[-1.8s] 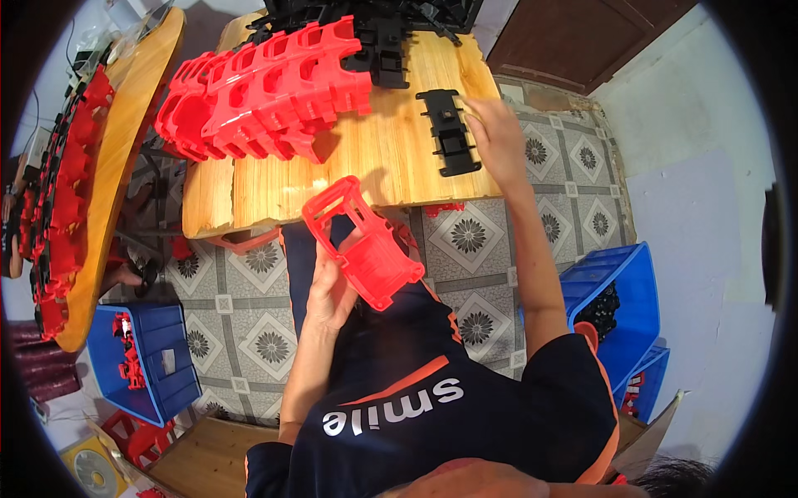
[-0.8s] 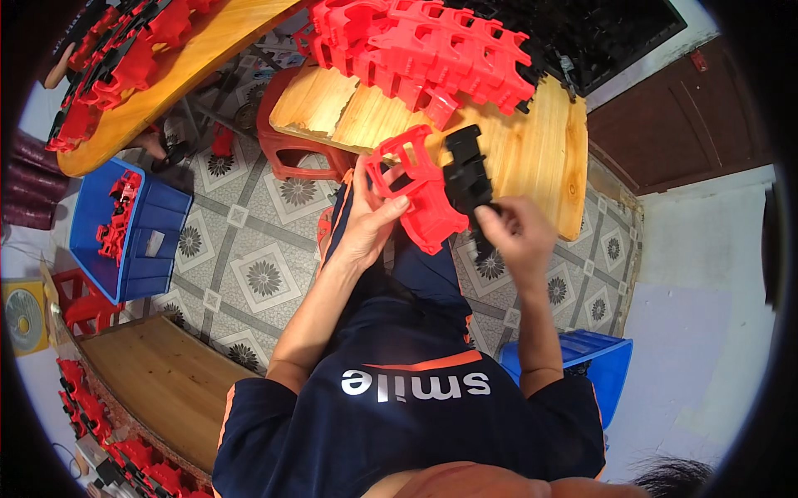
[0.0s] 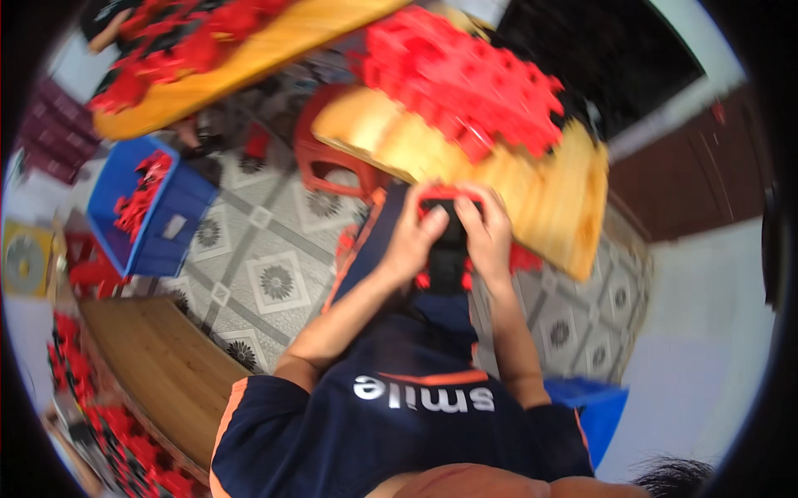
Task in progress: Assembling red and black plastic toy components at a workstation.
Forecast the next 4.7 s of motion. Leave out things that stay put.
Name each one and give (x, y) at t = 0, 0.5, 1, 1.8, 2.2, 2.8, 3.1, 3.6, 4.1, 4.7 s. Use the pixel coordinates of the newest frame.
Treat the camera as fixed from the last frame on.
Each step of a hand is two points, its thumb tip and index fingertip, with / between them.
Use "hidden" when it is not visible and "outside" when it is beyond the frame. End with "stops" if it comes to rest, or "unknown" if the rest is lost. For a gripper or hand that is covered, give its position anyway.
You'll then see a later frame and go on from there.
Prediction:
red plastic toy car body: (439, 237) (370, 178) (69, 145) (140, 48) hidden hidden hidden hidden hidden hidden
black plastic toy chassis: (445, 245) (374, 191) (66, 138) (141, 37) hidden hidden hidden hidden hidden hidden
red plastic toy car body: hidden hidden hidden hidden (527, 114) (584, 167) (515, 222) (484, 231) (477, 217) (469, 236)
black plastic toy chassis: hidden hidden hidden hidden hidden hidden (584, 132) (557, 147) (517, 217) (489, 246)
left hand: (446, 214)/(437, 181) (400, 210)/(324, 137) (60, 136)/(52, 177) (106, 60)/(128, 65) (95, 136)/(98, 129) (515, 148)/(542, 111) (516, 220)/(487, 181) (482, 237)/(456, 184) (493, 232)/(452, 171) (480, 228)/(453, 176)
right hand: (457, 202)/(460, 187) (418, 206)/(422, 161) (395, 107)/(397, 81) (450, 153)/(448, 145) (517, 180)/(519, 173) (584, 192)/(587, 186) (533, 243)/(535, 221) (574, 152)/(574, 139) (506, 247)/(527, 242) (512, 206)/(514, 194)

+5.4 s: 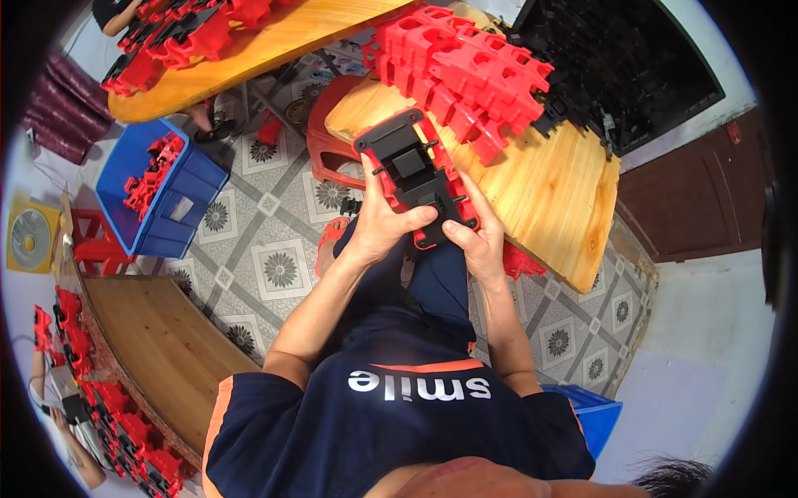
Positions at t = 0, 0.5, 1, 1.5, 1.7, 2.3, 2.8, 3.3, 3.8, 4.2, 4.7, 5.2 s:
red plastic toy car body: (409, 178) (414, 204) (288, 168) (50, 344) (74, 336) (88, 355) hidden hidden hidden hidden hidden hidden
black plastic toy chassis: (416, 178) (428, 205) (281, 170) (42, 337) (66, 333) (79, 355) hidden hidden hidden hidden hidden hidden
red plastic toy car body: hidden hidden hidden hidden hidden hidden hidden (516, 106) (563, 135) (496, 211) (477, 200) (462, 202)
black plastic toy chassis: (550, 112) (550, 112) (550, 112) (550, 112) (550, 112) (550, 112) (550, 112) (550, 112) (552, 114) (554, 115) (561, 167) (488, 200)
left hand: (435, 207)/(380, 139) (438, 228)/(366, 147) (322, 195)/(219, 164) (32, 343)/(42, 363) (58, 323)/(83, 362) (76, 319)/(87, 349) (85, 299)/(79, 303) (365, 126)/(350, 86) (522, 140)/(516, 77) (479, 204)/(472, 178) (454, 184)/(460, 170) (458, 187)/(457, 163)
right hand: (444, 223)/(454, 172) (445, 166)/(433, 131) (394, 194)/(367, 138) (318, 187)/(306, 180) (329, 185)/(319, 178) (382, 190)/(377, 182) (402, 224)/(396, 213) (504, 170)/(519, 161) (557, 185)/(563, 172) (553, 126)/(557, 120) (569, 181)/(570, 169) (492, 232)/(497, 210)

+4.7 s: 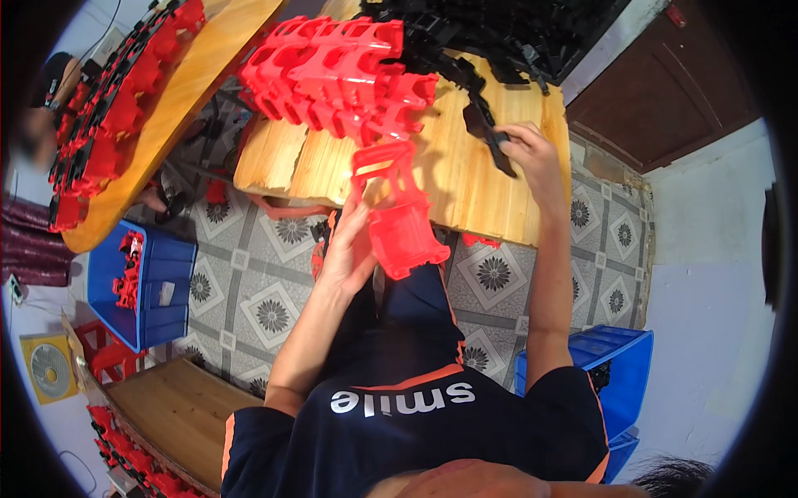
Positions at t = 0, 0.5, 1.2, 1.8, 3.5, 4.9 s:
red plastic toy car body: (397, 209) (375, 222) (342, 222) (304, 226) hidden hidden
black plastic toy chassis: (487, 131) (392, 215) (349, 219) (323, 226) hidden hidden
left hand: (362, 205)/(374, 182) (363, 210)/(364, 178) (339, 192)/(325, 167) (357, 270)/(273, 198) (115, 370)/(87, 373) (335, 237)/(324, 210)
right hand: (500, 145)/(497, 131) (414, 245)/(407, 222) (364, 187)/(375, 135) (320, 203)/(323, 147) (340, 206)/(343, 192) (490, 138)/(483, 136)

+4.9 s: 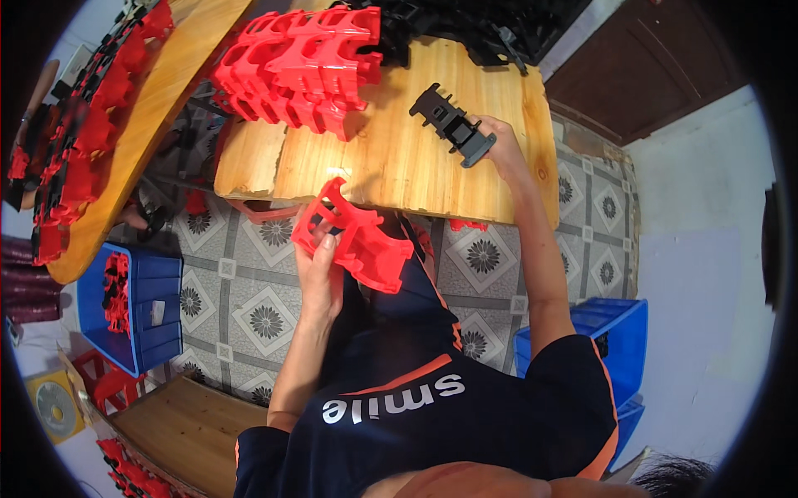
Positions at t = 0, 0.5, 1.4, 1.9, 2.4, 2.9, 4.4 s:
red plastic toy car body: (353, 239) (349, 226) (313, 249) (316, 250) (273, 229) outside hidden
black plastic toy chassis: (453, 124) (458, 138) (335, 231) (327, 242) (283, 208) outside hidden
left hand: (327, 235)/(310, 209) (292, 222)/(320, 195) (302, 240)/(277, 198) (291, 219)/(278, 188) (306, 247)/(214, 218) (148, 492)/outside (324, 101)/(318, 55)
right hand: (472, 122)/(464, 121) (452, 126)/(442, 118) (352, 248)/(372, 233) (342, 204)/(326, 174) (313, 240)/(304, 191) (197, 317)/(159, 262) (381, 85)/(379, 79)

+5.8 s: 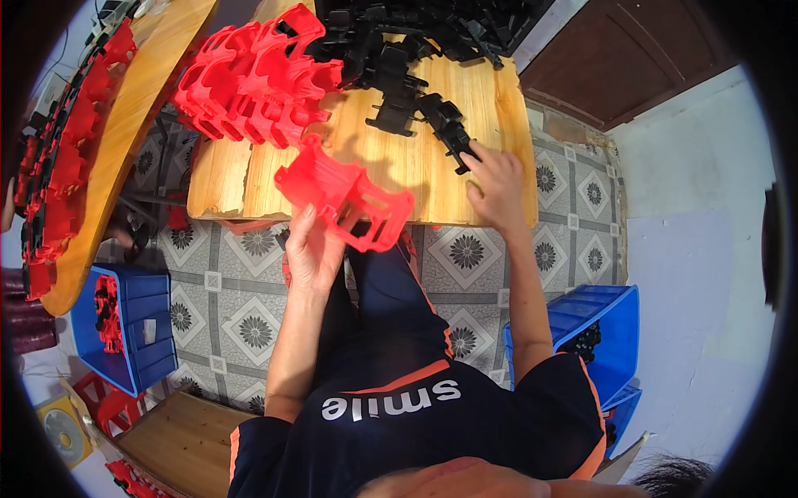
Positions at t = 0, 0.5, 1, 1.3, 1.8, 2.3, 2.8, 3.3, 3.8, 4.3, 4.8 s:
red plastic toy car body: (343, 197) (347, 174) (311, 190) (344, 185) (374, 229) (358, 210) (346, 226) (338, 227) (348, 245) (288, 220) (111, 414)
black plastic toy chassis: (449, 131) (480, 113) (501, 103) (493, 100) (484, 112) (411, 204) (361, 219) (350, 222) (354, 245) (296, 209) (102, 399)
left hand: (310, 205)/(314, 173) (348, 203)/(278, 172) (310, 217)/(247, 197) (364, 227)/(289, 198) (353, 200)/(324, 161) (315, 185)/(336, 181) (314, 190)/(336, 184) (295, 197)/(308, 170) (329, 198)/(328, 171) (273, 213)/(236, 172) (145, 413)/(94, 422)
right hand: (473, 172)/(473, 149) (490, 108)/(497, 96) (512, 110)/(523, 98) (502, 103)/(508, 93) (487, 116)/(489, 100) (432, 232)/(421, 218) (386, 261)/(368, 250) (373, 273)/(356, 256) (347, 192)/(339, 172) (326, 228)/(320, 165) (204, 323)/(162, 268)

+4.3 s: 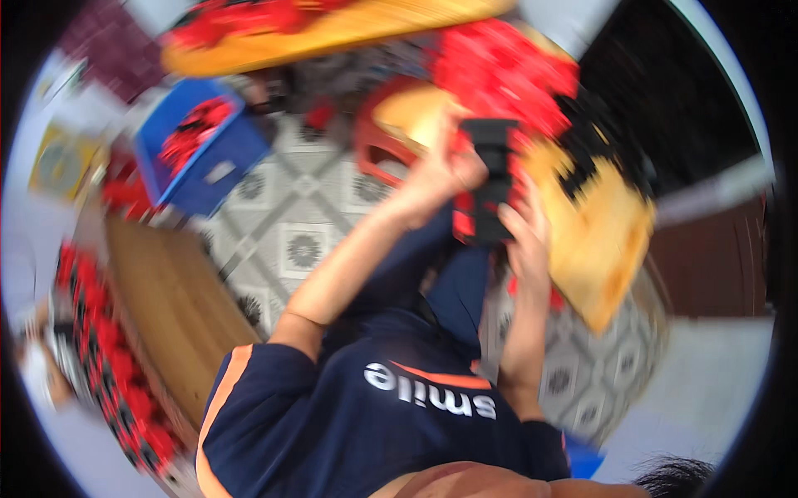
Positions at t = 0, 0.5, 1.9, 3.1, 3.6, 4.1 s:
red plastic toy car body: (476, 182) (192, 159) (169, 474) (152, 485) (163, 477) hidden
black plastic toy chassis: (489, 181) (212, 135) (156, 474) (142, 485) (154, 480) hidden
left hand: (488, 167)/(463, 120) (245, 188)/(149, 154) (144, 476)/(158, 468) (136, 477)/(140, 469) (150, 477)/(160, 473) (79, 369)/(65, 374)
right hand: (501, 209)/(517, 169) (387, 182)/(360, 121) (350, 198)/(342, 188) (379, 225)/(373, 216) (372, 228)/(366, 219) (400, 225)/(402, 206)

